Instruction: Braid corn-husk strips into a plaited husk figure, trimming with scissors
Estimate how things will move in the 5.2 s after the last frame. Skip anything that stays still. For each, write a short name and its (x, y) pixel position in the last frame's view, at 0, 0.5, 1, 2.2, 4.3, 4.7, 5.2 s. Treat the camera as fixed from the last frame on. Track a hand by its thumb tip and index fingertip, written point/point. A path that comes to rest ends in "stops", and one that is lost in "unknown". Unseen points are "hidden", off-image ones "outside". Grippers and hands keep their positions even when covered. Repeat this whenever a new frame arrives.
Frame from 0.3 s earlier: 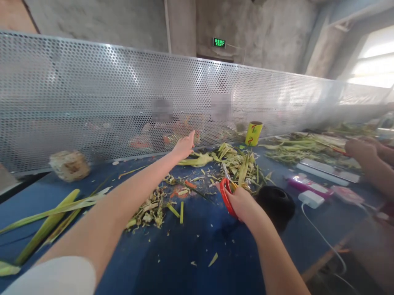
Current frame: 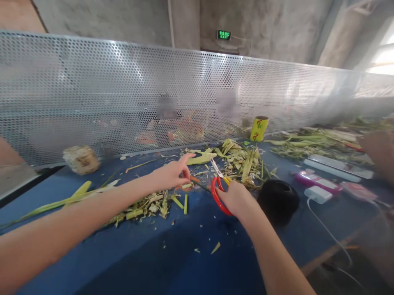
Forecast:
red and yellow scissors: (221, 188) (233, 197) (230, 194) (196, 204) (187, 205) (188, 210) (201, 208)
left hand: (189, 179)/(196, 155) (168, 215)/(178, 181) (119, 264)/(132, 219) unknown
right hand: (213, 185)/(225, 196) (226, 197)/(239, 194) (227, 196)/(240, 185) (192, 205)/(200, 193) (187, 204)/(194, 205) (188, 210)/(192, 213) (197, 207)/(206, 193)

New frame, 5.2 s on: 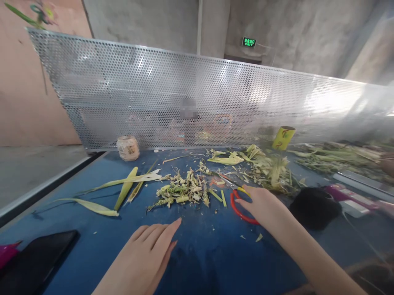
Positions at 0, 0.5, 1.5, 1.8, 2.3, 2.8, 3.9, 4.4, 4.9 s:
red and yellow scissors: (241, 200) (254, 213) (260, 221) (261, 220) (260, 219) (256, 219) (199, 221) (186, 234) (188, 232)
short green stalk piece: (223, 198) (223, 198) (226, 183) (226, 178) (221, 181) hidden hidden hidden hidden
left hand: (170, 243)/(182, 222) (173, 236)/(184, 218) (231, 196)/(256, 186) (234, 177)/(224, 150) (227, 172)/(213, 154) (223, 174)/(224, 156) (141, 156)/(137, 145) (125, 183)/(131, 174) (137, 180)/(147, 173)
right hand: (240, 198)/(244, 189) (253, 210)/(257, 199) (264, 209)/(266, 210) (265, 207)/(268, 210) (268, 211)/(267, 211) (268, 230)/(267, 226) (211, 229)/(206, 218) (220, 243)/(198, 226) (227, 242)/(222, 224)

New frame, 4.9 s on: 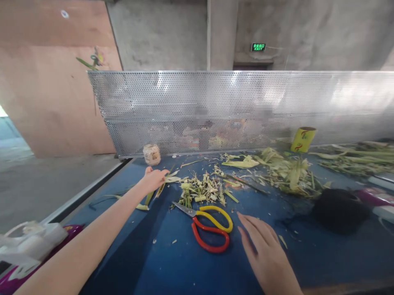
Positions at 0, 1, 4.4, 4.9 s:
long thin husk strip: (155, 179) (151, 180) (143, 184) (143, 184)
pale wide husk end: (173, 178) (175, 151) hidden (271, 169)
left hand: (161, 181)/(168, 175) (171, 155)/(171, 145) unknown
right hand: (242, 232)/(237, 216) (241, 192)/(236, 183) unknown

